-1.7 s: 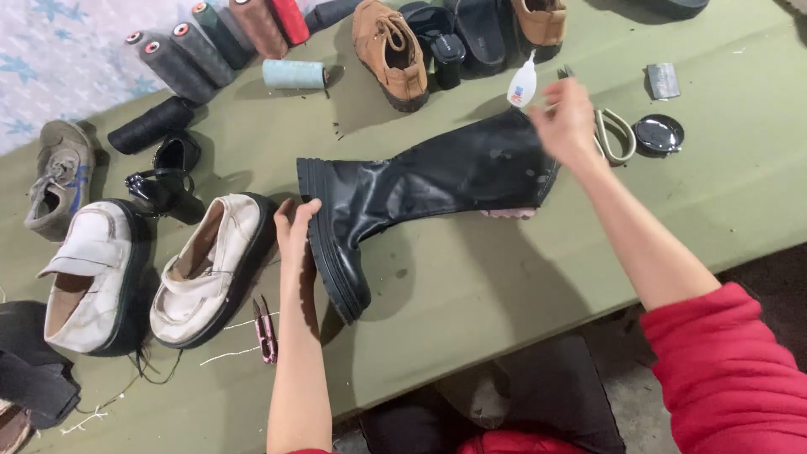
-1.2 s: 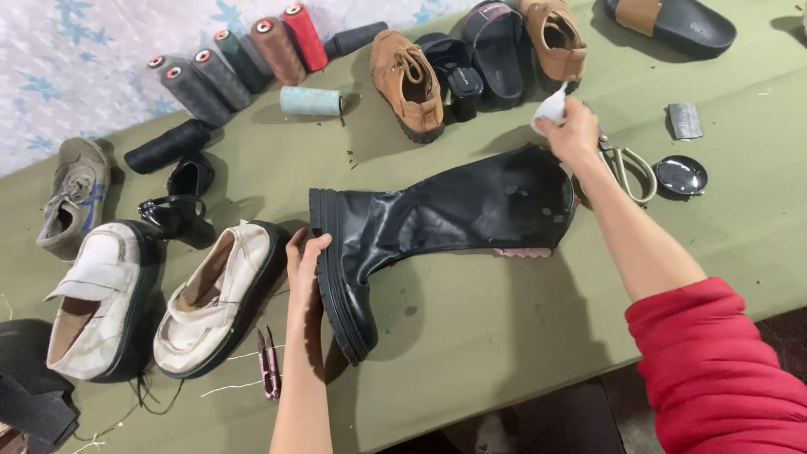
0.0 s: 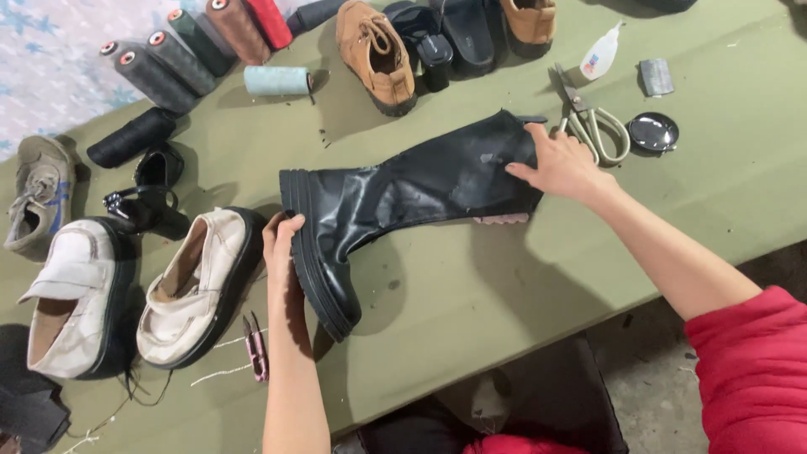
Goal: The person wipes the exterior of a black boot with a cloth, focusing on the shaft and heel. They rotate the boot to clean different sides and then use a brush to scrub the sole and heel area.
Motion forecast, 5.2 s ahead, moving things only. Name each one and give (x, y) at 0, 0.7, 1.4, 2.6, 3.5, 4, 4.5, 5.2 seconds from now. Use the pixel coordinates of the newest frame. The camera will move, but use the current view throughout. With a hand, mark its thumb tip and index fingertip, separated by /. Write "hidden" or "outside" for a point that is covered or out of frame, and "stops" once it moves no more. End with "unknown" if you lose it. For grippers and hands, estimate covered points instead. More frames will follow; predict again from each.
tall black boot: (395, 193) (384, 197) (366, 210) (402, 196) (402, 189) (392, 195) (375, 193) (385, 198)
pink cloth: (502, 219) (487, 210) (392, 188) (338, 194) (373, 191) (500, 147) (579, 222) (666, 221)
wooden-handled awl: hidden hidden hidden (552, 190) (552, 190) (540, 180) (530, 171) (653, 150)
left hand: (299, 216)/(283, 213) (302, 215)/(282, 213) (300, 215)/(282, 214) (308, 212)/(291, 212) (308, 212)/(292, 212) (307, 214)/(290, 213) (284, 223)/(268, 222) (290, 226)/(283, 221)
right hand: (511, 168)/(530, 128) (477, 170)/(473, 134) (416, 195)/(416, 174) (324, 235)/(318, 199) (367, 227)/(352, 199) (504, 165)/(485, 143) (531, 187)/(536, 160) (652, 170)/(662, 178)

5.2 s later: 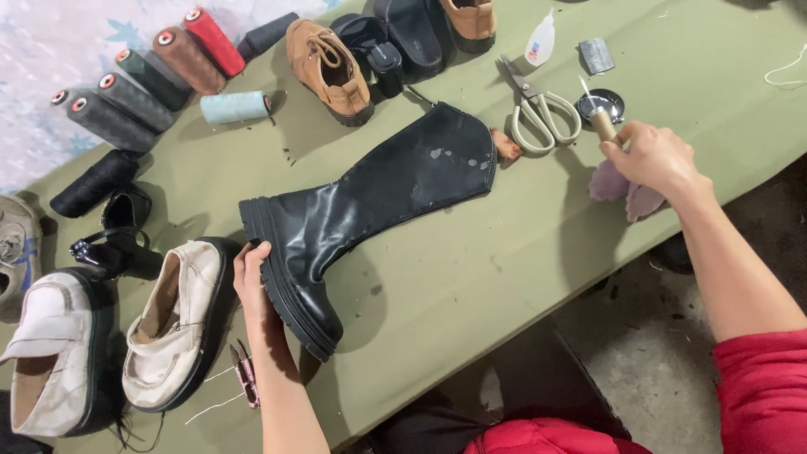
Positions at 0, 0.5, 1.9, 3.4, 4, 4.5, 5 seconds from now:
pink cloth: (627, 189) (666, 185) (387, 179) (287, 210) (273, 213) (309, 206) (379, 168)
wooden-handled awl: (603, 124) (650, 123) (632, 136) stops
left hand: (263, 247)/(256, 243) (264, 246)/(257, 242) (275, 234)/(251, 237) stops
right hand: (605, 143)/(616, 149) (648, 139)/(671, 151) (388, 200)/(386, 158) (274, 217)/(266, 187) (267, 217)/(264, 191) (297, 231)/(305, 204) (388, 200)/(375, 164)

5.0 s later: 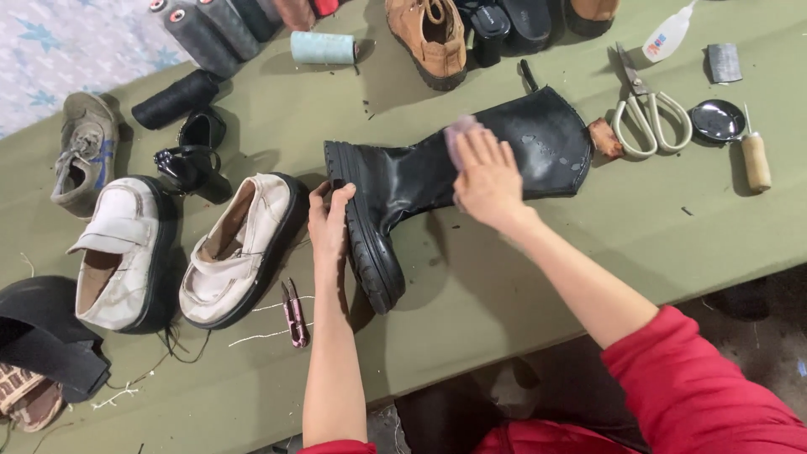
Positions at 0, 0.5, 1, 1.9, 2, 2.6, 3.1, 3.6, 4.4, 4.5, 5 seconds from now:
pink cloth: (460, 141) (449, 137) (473, 147) (389, 178) (386, 193) (368, 200) (362, 193) (362, 170) (487, 148) (515, 137) (534, 124)
right hand: (462, 177)/(458, 137) (453, 180)/(446, 144) (475, 181)/(471, 148) (400, 199)/(389, 170) (396, 212)/(383, 182) (370, 206)/(362, 175) (366, 199)/(362, 170) (365, 183)/(361, 153) (476, 156)/(481, 121) (503, 143)/(514, 108) (517, 133)/(532, 100)

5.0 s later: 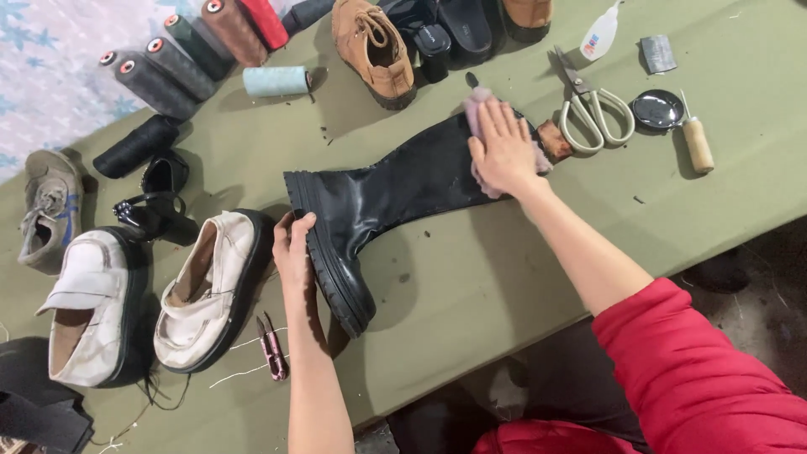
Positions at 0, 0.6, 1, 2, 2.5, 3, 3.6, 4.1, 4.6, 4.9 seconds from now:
tall black boot: (393, 189) (393, 189) (392, 187) (394, 163) (390, 187) (388, 188) (397, 175) (398, 161) (386, 188) (389, 191)
pink cloth: (485, 129) (503, 139) (491, 125) (379, 186) (347, 197) (329, 211) (353, 186) (385, 188) (473, 137) (466, 151)
right hand: (471, 139)/(481, 106) (481, 155)/(503, 123) (462, 142)/(487, 105) (356, 211)/(352, 179) (357, 220)/(348, 190) (332, 231)/(319, 199) (343, 199)/(339, 170) (370, 211)/(355, 182) (453, 142)/(463, 108) (446, 167)/(453, 131)

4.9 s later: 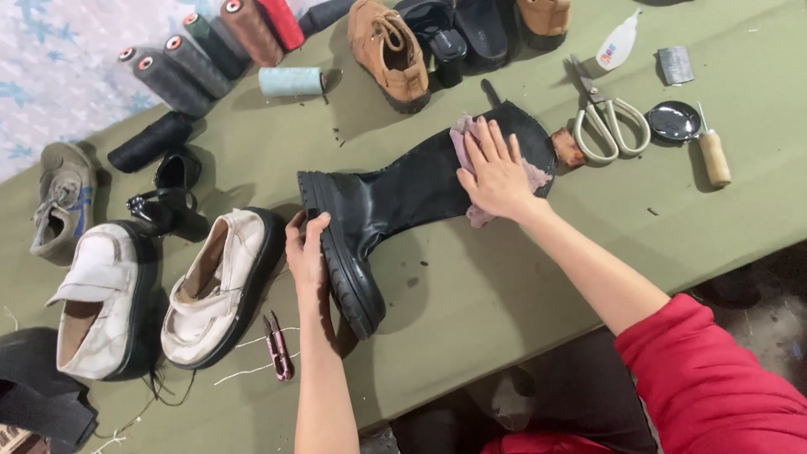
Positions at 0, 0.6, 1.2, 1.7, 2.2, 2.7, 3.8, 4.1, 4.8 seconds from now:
tall black boot: (402, 195) (406, 193) (406, 191) (401, 196) (387, 201) (377, 201) (418, 179) (411, 188) (405, 190)
pink cloth: (480, 158) (517, 146) (519, 144) (463, 162) (425, 188) (402, 184) (377, 190) (380, 221) (344, 236)
right hand: (460, 173)/(467, 137) (495, 153)/(516, 121) (490, 146)/(518, 114) (438, 169)/(455, 133) (400, 198)/(404, 161) (390, 199)/(391, 164) (369, 207)/(362, 181) (386, 211)/(373, 204) (338, 241)/(340, 208)

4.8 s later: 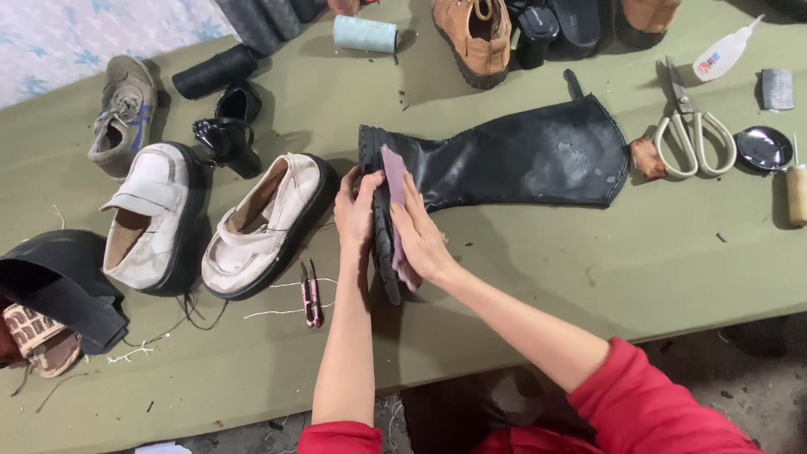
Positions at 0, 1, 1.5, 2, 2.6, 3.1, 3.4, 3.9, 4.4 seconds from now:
tall black boot: (463, 169) (503, 156) (464, 170) stops
pink cloth: (397, 202) (444, 177) (522, 157) (562, 166) (591, 163) (598, 166) (595, 171) (567, 173) (565, 164)
right hand: (392, 205)/(397, 173) (438, 184)/(441, 151) (517, 150)/(531, 117) (548, 157)/(562, 127) (580, 159)/(602, 120) (588, 161)/(610, 124) (583, 173)/(599, 130) (546, 172)/(563, 133) (546, 161)/(548, 125)

